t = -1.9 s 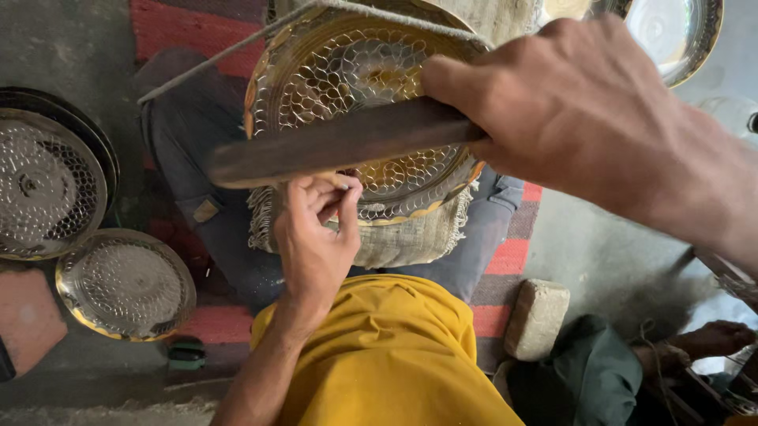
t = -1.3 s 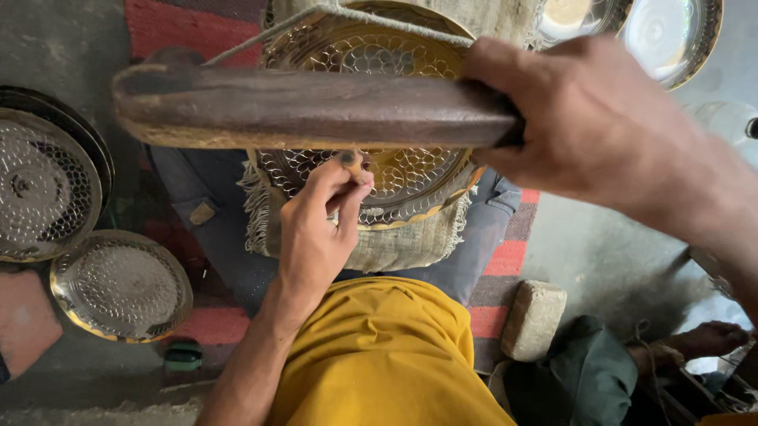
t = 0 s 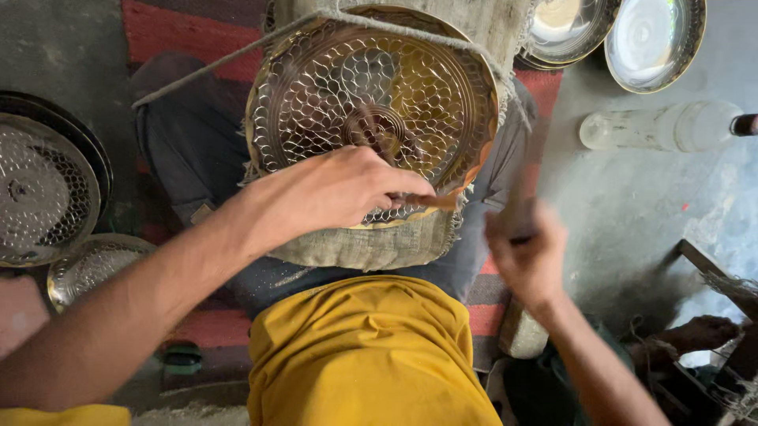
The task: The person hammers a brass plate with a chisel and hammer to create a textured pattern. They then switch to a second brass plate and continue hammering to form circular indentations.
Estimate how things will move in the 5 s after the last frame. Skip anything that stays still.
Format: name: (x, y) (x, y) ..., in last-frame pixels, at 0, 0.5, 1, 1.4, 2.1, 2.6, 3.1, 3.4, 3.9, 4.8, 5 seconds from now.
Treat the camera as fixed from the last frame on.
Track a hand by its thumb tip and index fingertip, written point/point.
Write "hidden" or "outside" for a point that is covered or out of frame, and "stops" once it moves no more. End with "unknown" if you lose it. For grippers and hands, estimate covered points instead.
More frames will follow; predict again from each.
dark wooden mallet stick: (525, 187) (585, 139) (569, 107) (607, 101) (427, 133) (386, 105) (393, 129) (447, 69) (503, 179) (569, 154) (584, 86)
small wooden-handled chisel: (431, 201) (411, 170) (332, 136) (387, 162) (379, 173) (358, 167) (363, 170) (393, 151) (445, 178) (397, 153) (363, 166)
scallop-rimmed patterned brass plate: (373, 117) (373, 117) (383, 118) (390, 112) stops
left hand: (378, 200)/(432, 191) (367, 157)/(403, 153) (343, 149)/(339, 124) (379, 187)/(383, 149) (383, 184)/(378, 149) (378, 183)/(355, 157) (380, 178)/(366, 148) (386, 177)/(387, 140) (395, 179)/(447, 168) (396, 175)/(412, 136) (371, 189)/(363, 152)
right hand: (493, 223)/(506, 223) (491, 203)/(504, 205) (466, 188)/(486, 184) (505, 185)/(517, 170) (523, 133)/(535, 107) (525, 92)/(506, 65) (500, 122)/(504, 82) (538, 126)/(545, 93) (515, 215)/(530, 218) (491, 219)/(495, 224) (506, 180)/(505, 176)

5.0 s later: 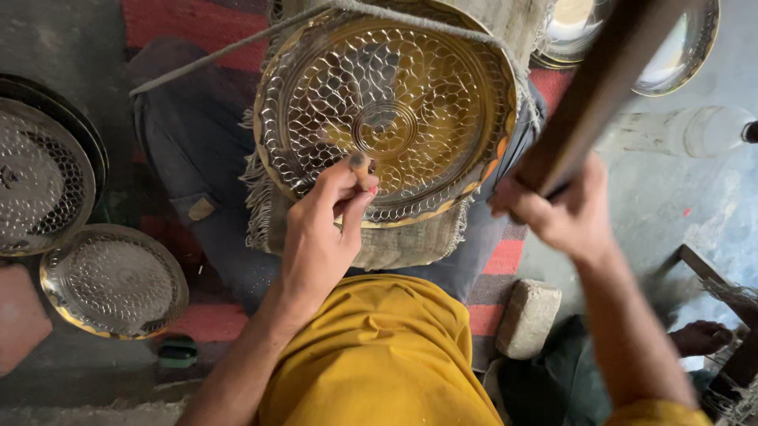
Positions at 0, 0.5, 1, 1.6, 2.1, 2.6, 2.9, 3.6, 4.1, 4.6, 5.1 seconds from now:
dark wooden mallet stick: (598, 89) (385, 125) (391, 99) (365, 49) (496, 172) (556, 244) (622, 97) (631, 86) (437, 48) (350, 55) (302, 22)
small wooden-handled chisel: (360, 169) (368, 171) (357, 167) (378, 153) (448, 189) (461, 225) (468, 174) (362, 147) (378, 149) (363, 157) (354, 159)
scallop-rimmed patterned brass plate: (385, 114) (385, 114) (385, 114) (385, 114) (385, 114) (385, 114) (397, 117) (403, 107) stops
left hand: (368, 193)/(361, 154) (380, 191)/(371, 168) (386, 188)/(364, 166) (396, 176)/(382, 143) (412, 182)/(467, 173) (421, 209)/(463, 217) (405, 167)/(449, 156) (369, 171)/(365, 130) (381, 178)/(379, 137) (384, 182)/(365, 150) (384, 173)/(357, 143)
right hand: (511, 187)/(510, 182) (512, 129)/(521, 107) (529, 94)/(520, 67) (536, 91)/(540, 58) (530, 204)/(551, 196) (495, 244)/(509, 251) (515, 179)/(537, 177) (520, 167)/(525, 176) (556, 118)/(582, 76) (543, 91)/(536, 62) (516, 84)/(505, 28)

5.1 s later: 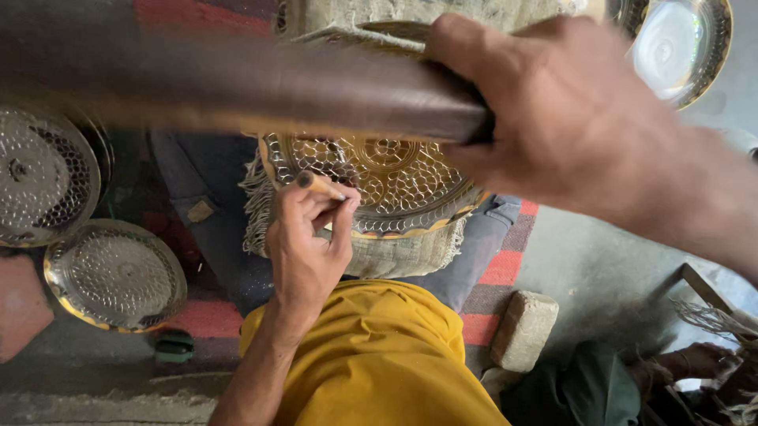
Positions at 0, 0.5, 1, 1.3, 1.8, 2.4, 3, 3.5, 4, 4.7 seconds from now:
dark wooden mallet stick: (255, 83) (429, 160) (504, 261) (455, 251) (600, 123) (347, 145) (346, 119) (341, 160) (481, 142) (459, 255)
small wooden-handled chisel: (322, 187) (386, 186) (422, 240) (415, 245) (325, 187) (333, 187) (314, 190) (325, 191) (411, 187) (419, 247)
left hand: (352, 199)/(323, 173) (365, 199)/(391, 169) (371, 216)/(422, 227) (377, 216)/(405, 227) (341, 205)/(326, 173) (345, 205)/(334, 183) (346, 202)/(315, 179) (347, 200)/(328, 180) (377, 202)/(406, 177) (379, 217)/(431, 234)
right hand: (453, 134)/(439, 87) (501, 198)/(519, 173) (461, 270)/(471, 277) (450, 270)/(463, 276) (499, 205)/(503, 194) (474, 142)/(477, 126) (466, 119)/(463, 82) (444, 136)/(444, 113) (505, 187)/(526, 169) (464, 271)/(474, 274)

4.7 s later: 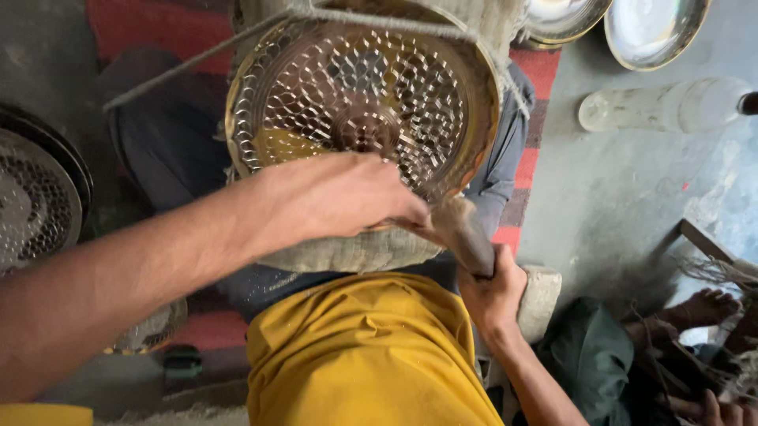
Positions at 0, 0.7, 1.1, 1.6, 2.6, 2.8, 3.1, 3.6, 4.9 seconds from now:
dark wooden mallet stick: (464, 237) (478, 102) (429, 97) (461, 174) (538, 252) (527, 223) (556, 281) (508, 260) (346, 46)
small wooden-handled chisel: (424, 232) (360, 171) (380, 169) (421, 191) (428, 228) (424, 232) (424, 237) (422, 235) (317, 172)
left hand: (379, 205)/(436, 217) (361, 198)/(356, 162) (368, 194)/(369, 162) (378, 192)/(419, 177) (374, 211)/(434, 216) (371, 210)/(431, 228) (372, 209)/(427, 228) (371, 205)/(426, 227) (327, 198)/(313, 159)
right hand: (470, 253)/(482, 254) (519, 179)/(547, 155) (490, 163)/(522, 132) (496, 219)/(513, 202) (472, 243)/(493, 239) (467, 231)/(470, 238) (483, 231)/(481, 242) (461, 246)/(473, 256) (458, 140)/(468, 90)

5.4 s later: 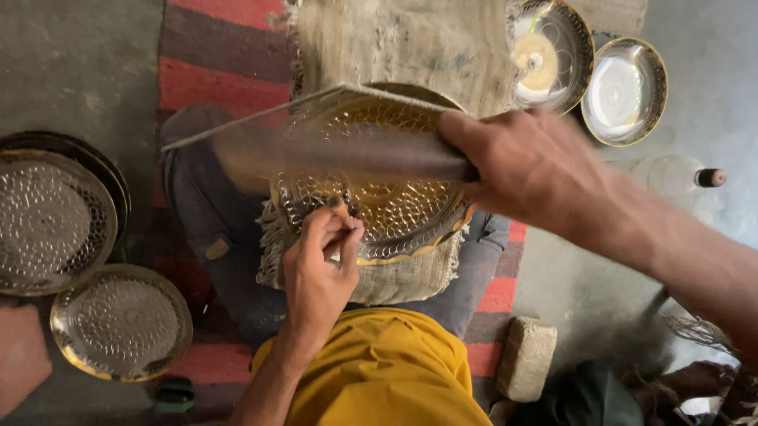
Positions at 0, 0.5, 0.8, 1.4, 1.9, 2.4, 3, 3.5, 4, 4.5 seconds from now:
dark wooden mallet stick: (349, 154) (293, 132) (383, 192) (476, 245) (548, 187) (371, 200) (412, 156) (499, 157) (479, 192) (472, 251)
small wooden-handled chisel: (341, 212) (336, 222) (357, 218) (421, 248) (347, 216) (345, 227) (340, 185) (387, 203) (407, 216) (418, 242)
left hand: (357, 231)/(343, 205) (359, 236)/(338, 213) (365, 237)/(359, 211) (371, 242)/(418, 237) (357, 230)/(349, 200) (349, 230)/(344, 213) (348, 212)/(342, 182) (372, 220)/(379, 193) (373, 223)/(402, 202) (365, 223)/(416, 227)
right hand: (473, 172)/(462, 148) (440, 186)/(433, 146) (474, 196)/(471, 171) (471, 275)/(496, 281) (466, 252)/(466, 255) (451, 188)/(463, 179) (461, 218)/(477, 198) (494, 211)/(507, 212) (483, 235)/(501, 227) (460, 269)/(478, 278)

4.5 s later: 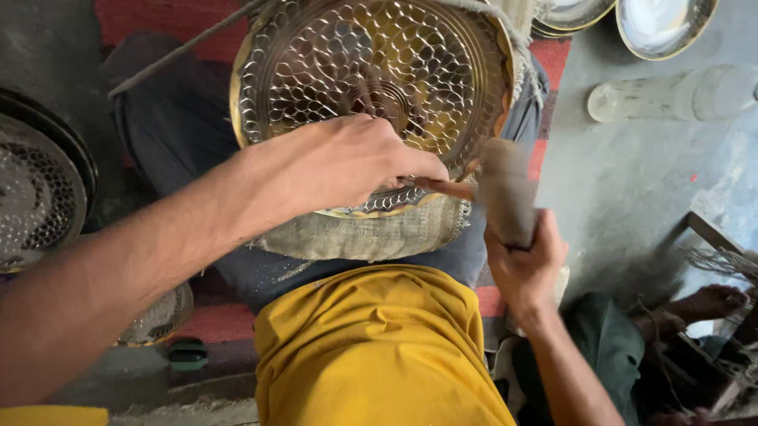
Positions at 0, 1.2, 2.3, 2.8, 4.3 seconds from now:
dark wooden mallet stick: (507, 193) (491, 222) (608, 130) (580, 164) (618, 91)
small wooden-handled chisel: (445, 187) (444, 209) (429, 177) (408, 137) (436, 159)
left hand: (374, 167)/(442, 167) (402, 181)/(451, 196) (383, 184)/(429, 167) (385, 164)/(404, 129) (379, 162)/(426, 143)
right hand: (492, 216)/(516, 226) (473, 216)/(488, 224) (500, 195)/(517, 197) (495, 202)/(509, 207) (516, 166)/(538, 172)

